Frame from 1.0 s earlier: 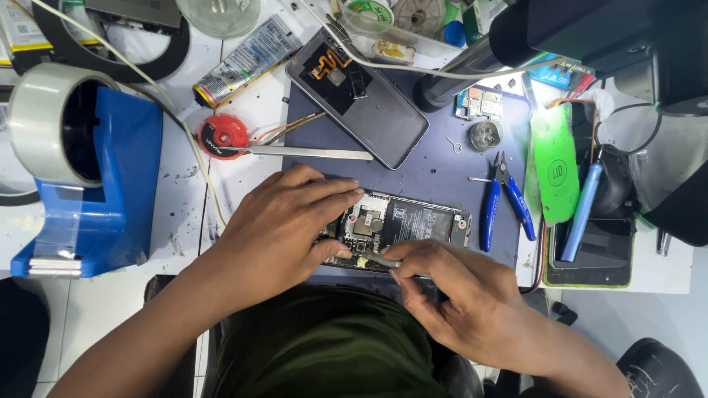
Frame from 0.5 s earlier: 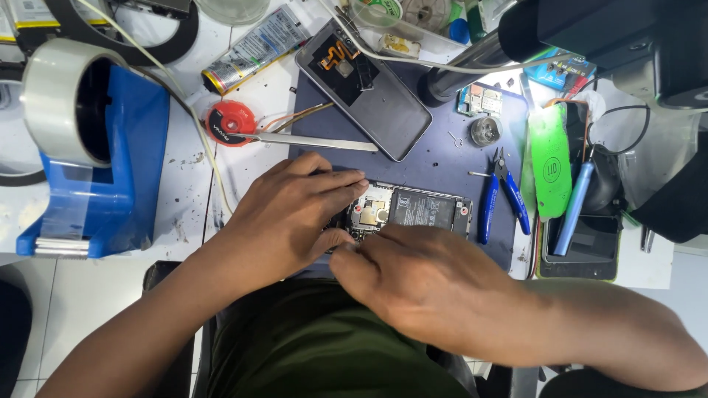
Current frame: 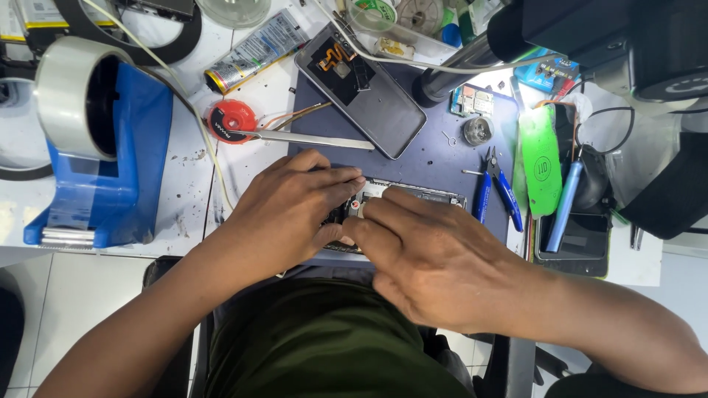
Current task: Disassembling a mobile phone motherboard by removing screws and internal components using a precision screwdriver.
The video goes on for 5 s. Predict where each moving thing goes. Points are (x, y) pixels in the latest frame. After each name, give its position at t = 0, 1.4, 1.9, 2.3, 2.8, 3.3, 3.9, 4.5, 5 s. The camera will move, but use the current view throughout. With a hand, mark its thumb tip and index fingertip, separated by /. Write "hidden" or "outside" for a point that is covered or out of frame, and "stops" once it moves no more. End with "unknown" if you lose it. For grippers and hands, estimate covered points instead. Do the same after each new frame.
silver precision screwdriver: hidden (463, 170) (463, 170) (463, 170) (464, 157) (521, 167) (532, 177) (502, 177) (543, 180)
opened phone with exposed battery and motherboard: (398, 201) (401, 211) (413, 200) (408, 208) (406, 215) stops
left hand: (348, 228)/(360, 181) (356, 241)/(375, 182) (381, 204)/(378, 197) (358, 223)/(356, 222) (366, 144)/(366, 137) (375, 144)/(371, 137) (389, 150)/(386, 150) (414, 136)/(404, 144) (436, 142)/(445, 130)
right hand: (378, 257)/(346, 229) (395, 253)/(397, 226) (425, 236)/(420, 213) (404, 250)/(397, 231) (461, 170)/(465, 161) (498, 167)/(507, 164) (502, 175)/(509, 172) (498, 174)/(500, 173) (523, 181)/(553, 180)

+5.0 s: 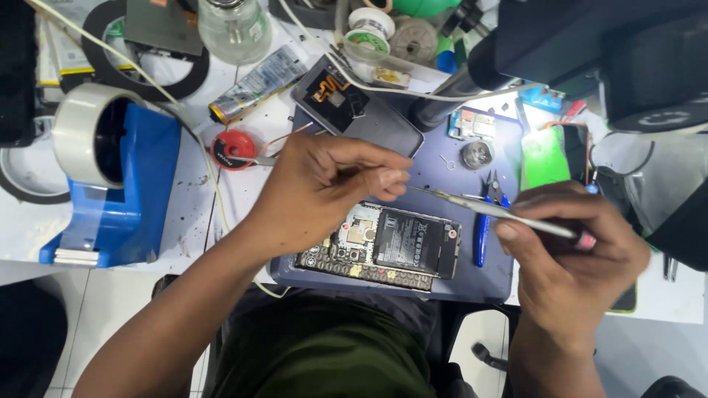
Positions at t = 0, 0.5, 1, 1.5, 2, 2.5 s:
silver precision screwdriver: (507, 216) (478, 230) (480, 236) (474, 238) (496, 224) (395, 201)
left hand: (398, 176)/(410, 163) (384, 187)/(390, 195) (385, 188)/(389, 195) (384, 190)/(389, 196) (381, 251)/(381, 147) (334, 271)/(342, 200)
right hand: (494, 214)/(526, 213) (463, 240)/(489, 232) (461, 247)/(492, 241) (456, 250)/(492, 260) (475, 228)/(501, 222) (387, 210)/(385, 199)

